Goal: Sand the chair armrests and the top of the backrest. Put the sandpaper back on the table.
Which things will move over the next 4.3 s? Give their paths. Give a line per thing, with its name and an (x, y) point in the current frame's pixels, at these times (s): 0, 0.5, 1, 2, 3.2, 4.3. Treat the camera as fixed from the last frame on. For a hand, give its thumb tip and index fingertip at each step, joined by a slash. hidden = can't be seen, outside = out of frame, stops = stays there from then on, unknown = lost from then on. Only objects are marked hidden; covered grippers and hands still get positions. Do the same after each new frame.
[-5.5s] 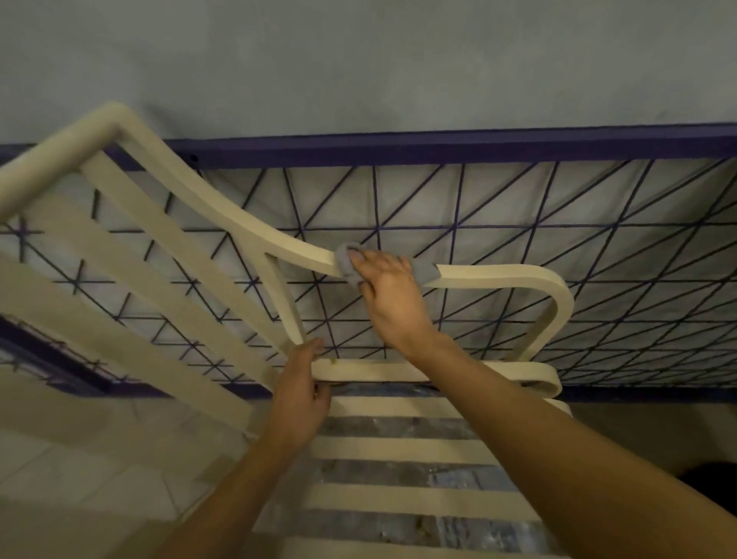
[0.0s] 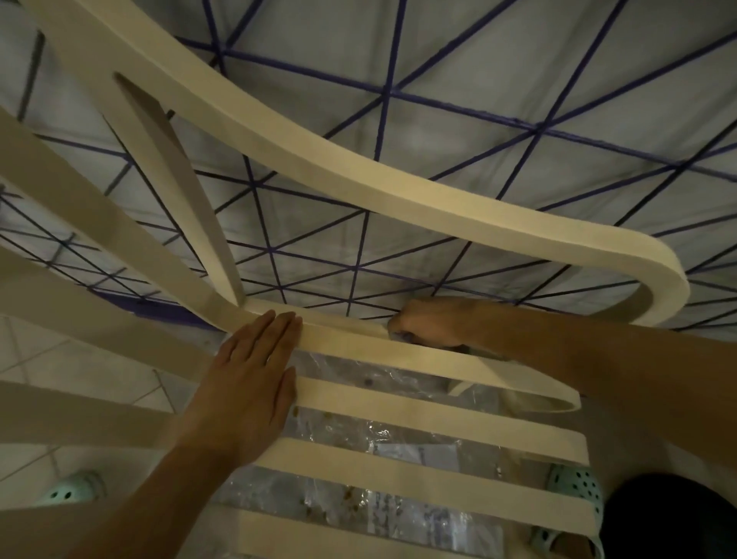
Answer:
left hand: (290, 366)/(289, 322) (290, 364)/(288, 322) (291, 364)/(290, 321) outside unknown

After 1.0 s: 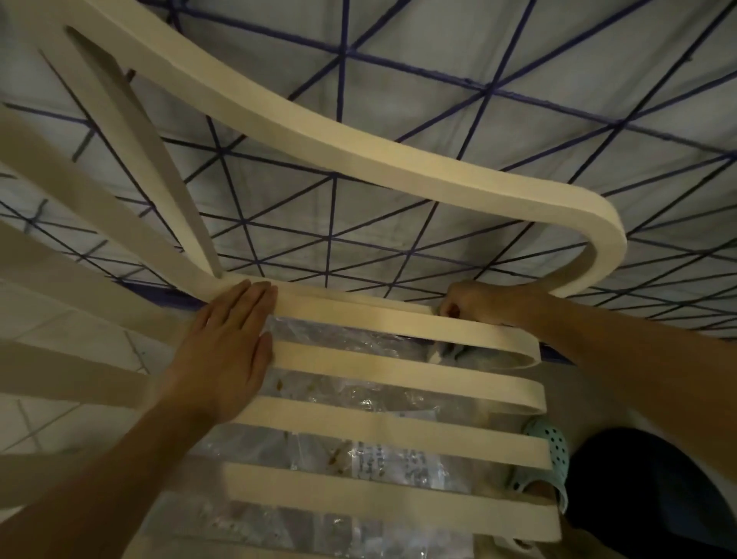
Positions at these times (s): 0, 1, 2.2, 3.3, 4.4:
left hand: (268, 330)/(266, 291) outside unknown
right hand: (452, 321)/(447, 329) outside unknown

